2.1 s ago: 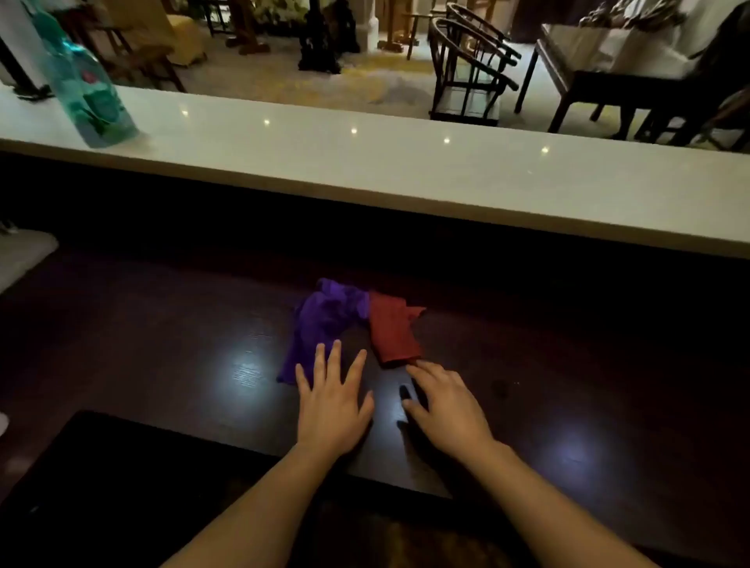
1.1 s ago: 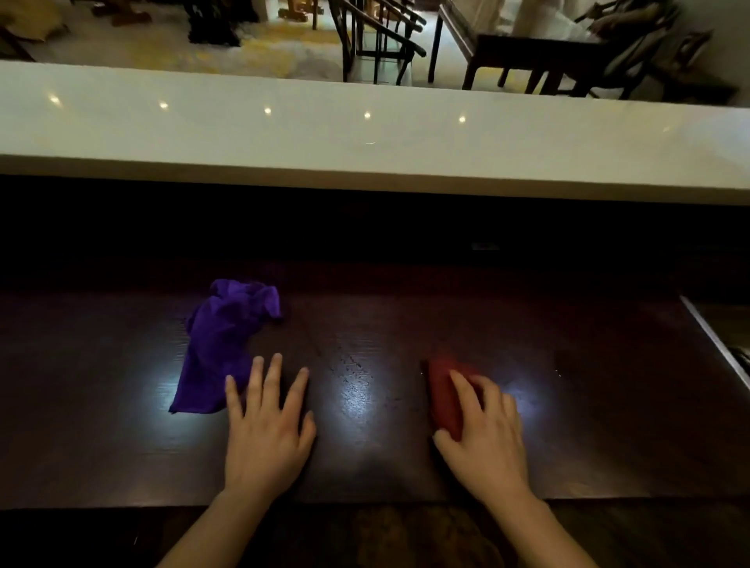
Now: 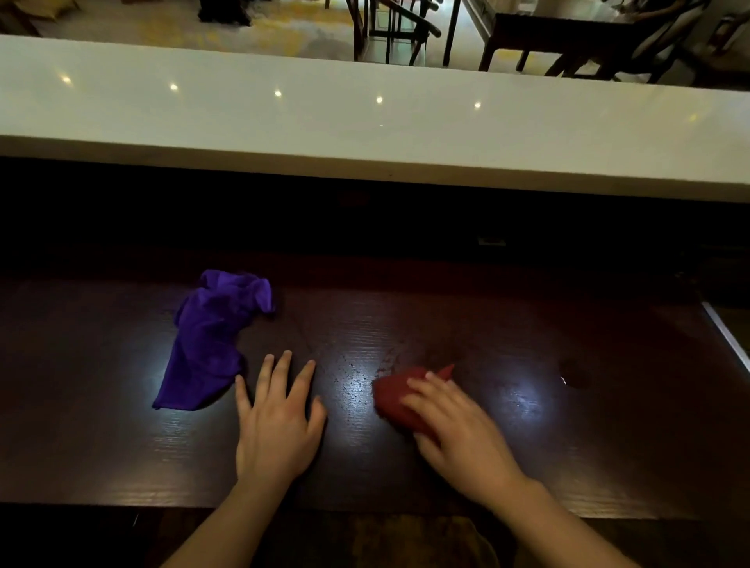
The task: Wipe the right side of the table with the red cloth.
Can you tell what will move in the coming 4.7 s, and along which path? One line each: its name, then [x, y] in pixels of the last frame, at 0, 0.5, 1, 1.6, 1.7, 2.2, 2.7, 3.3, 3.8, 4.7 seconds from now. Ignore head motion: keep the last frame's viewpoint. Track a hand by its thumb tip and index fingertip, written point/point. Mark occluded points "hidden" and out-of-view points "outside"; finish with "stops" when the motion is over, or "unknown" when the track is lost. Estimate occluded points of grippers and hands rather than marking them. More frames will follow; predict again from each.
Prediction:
red cloth: [416, 402] [437, 371] [404, 407] [414, 369] [415, 341] [341, 329] [430, 347] [393, 409] [474, 432] [545, 421]
left hand: [316, 400]/[307, 367] [315, 398]/[308, 366] [314, 399]/[307, 367] [310, 398]/[307, 365] [311, 398]/[308, 366] [297, 398]/[297, 377] [310, 398]/[301, 368] [328, 409]/[322, 370] [397, 427]/[398, 384] [407, 422]/[397, 382]
right hand: [420, 438]/[403, 399] [448, 355]/[443, 336] [387, 448]/[381, 398] [401, 384]/[393, 352] [398, 337]/[402, 309] [321, 329]/[318, 300] [415, 355]/[411, 326] [385, 437]/[370, 403] [465, 455]/[451, 418] [546, 442]/[522, 414]

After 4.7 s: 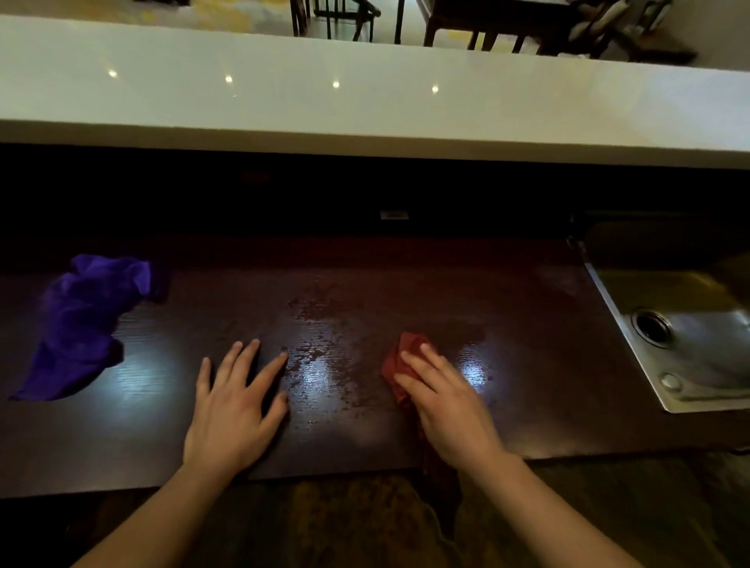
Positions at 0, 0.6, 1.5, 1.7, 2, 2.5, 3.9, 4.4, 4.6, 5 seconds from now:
red cloth: [417, 379] [432, 373] [432, 342] [454, 333] [454, 331] [415, 297] [384, 282] [450, 315] [399, 375] [413, 343]
left hand: [282, 392]/[279, 355] [281, 389]/[281, 354] [280, 391]/[281, 355] [279, 392]/[280, 356] [279, 392]/[280, 356] [279, 391]/[281, 357] [272, 388]/[273, 358] [271, 387]/[263, 352] stops
right hand: [422, 400]/[400, 376] [433, 394]/[416, 373] [434, 330]/[422, 315] [466, 316]/[462, 306] [434, 339]/[437, 307] [394, 306]/[400, 280] [363, 290]/[368, 266] [429, 324]/[440, 299] [389, 398]/[381, 362] [389, 363]/[394, 331]

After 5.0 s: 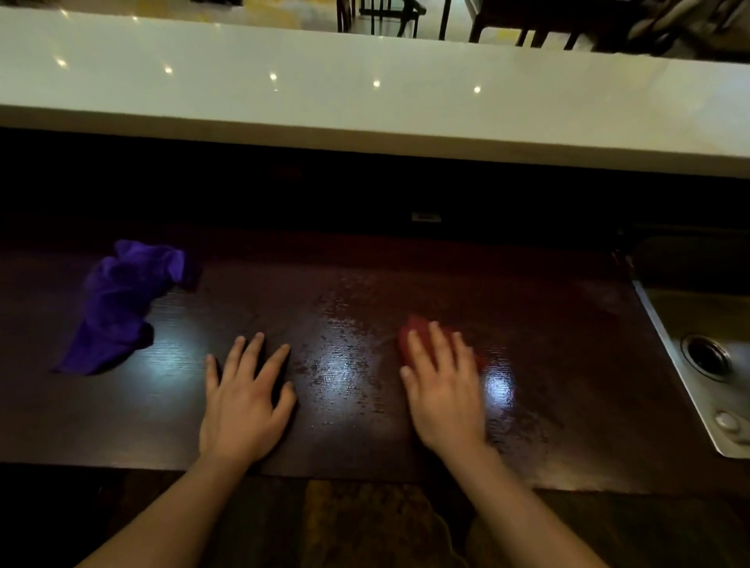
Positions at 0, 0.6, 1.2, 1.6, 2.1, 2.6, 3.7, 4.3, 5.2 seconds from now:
red cloth: [436, 351] [332, 327] [297, 286] [378, 281] [439, 349] [437, 354] [343, 342] [483, 354] [334, 290]
left hand: [289, 383]/[282, 346] [260, 378]/[250, 356] [257, 377]/[252, 357] [260, 376]/[251, 358] [281, 375]/[273, 343] [279, 373]/[271, 342] [275, 373]/[272, 347] stops
right hand: [409, 370]/[417, 337] [318, 342]/[315, 312] [274, 297]/[272, 272] [360, 291]/[365, 268] [422, 368]/[423, 338] [415, 373]/[417, 340] [335, 367]/[325, 336] [468, 372]/[467, 343] [320, 310]/[316, 282]

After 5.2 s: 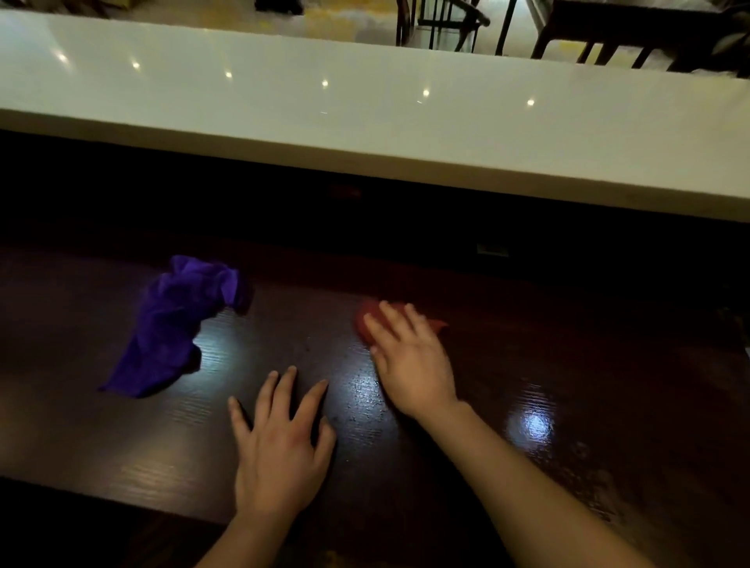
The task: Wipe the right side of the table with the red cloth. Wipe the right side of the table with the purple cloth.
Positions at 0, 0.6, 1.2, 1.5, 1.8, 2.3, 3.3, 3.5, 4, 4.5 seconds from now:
red cloth: [394, 330] [340, 382] [345, 314] stops
purple cloth: [172, 321] [172, 321] [172, 321] [171, 324] [267, 344] [259, 351] [414, 344] [412, 357] [406, 335] [497, 393]
left hand: [324, 425]/[321, 391] [317, 430]/[307, 395] [202, 423]/[206, 390] [196, 419]/[198, 389] [199, 417]/[201, 394] [206, 419]/[212, 402] [349, 410]/[333, 370] [344, 413]/[334, 372] [355, 431]/[360, 389] [357, 426]/[359, 390]
right hand: [375, 349]/[372, 316] [326, 411]/[316, 374] [252, 306]/[260, 264] [167, 344]/[172, 301] [264, 380]/[267, 350] [231, 373]/[237, 330] [394, 354]/[401, 315] [399, 380]/[391, 342] [383, 346]/[384, 310] [475, 412]/[488, 375]

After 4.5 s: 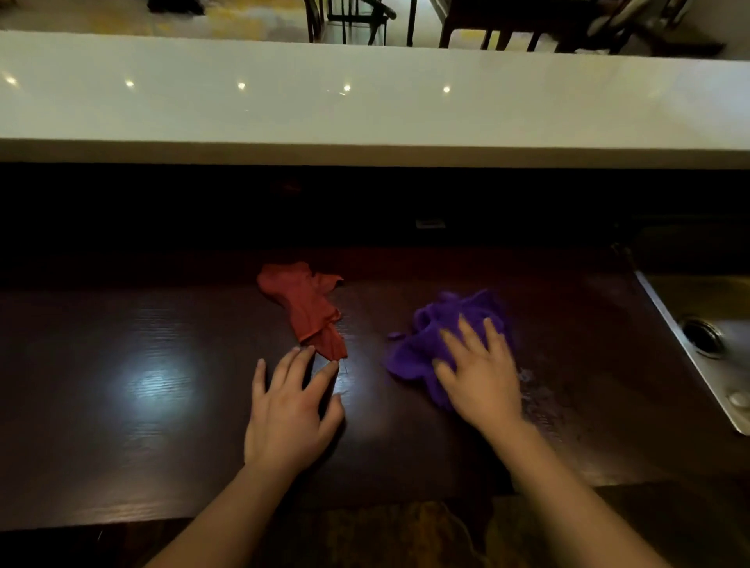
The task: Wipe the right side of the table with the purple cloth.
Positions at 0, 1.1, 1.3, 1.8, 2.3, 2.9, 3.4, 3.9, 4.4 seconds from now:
purple cloth: [452, 345] [495, 419] [565, 394] [586, 373] [536, 373] [478, 353] [458, 283] [536, 353] [570, 317]
left hand: [335, 399]/[331, 368] [388, 402]/[372, 369] stops
right hand: [436, 364]/[443, 331] [478, 443]/[483, 398] [543, 400]/[558, 366] [559, 379]/[576, 342] [519, 388]/[533, 342] [468, 374]/[463, 326] [449, 288]/[453, 259] [525, 362]/[530, 326] [547, 328]/[559, 302]

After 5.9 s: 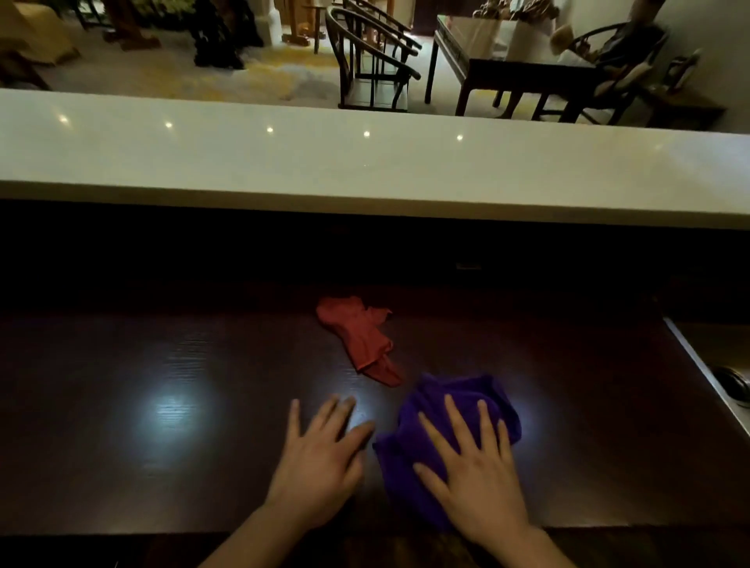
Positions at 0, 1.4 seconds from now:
purple cloth: [446, 440] [294, 360]
left hand: [360, 459]/[369, 434] [201, 418]/[193, 381]
right hand: [419, 469]/[425, 420] [274, 383]/[270, 337]

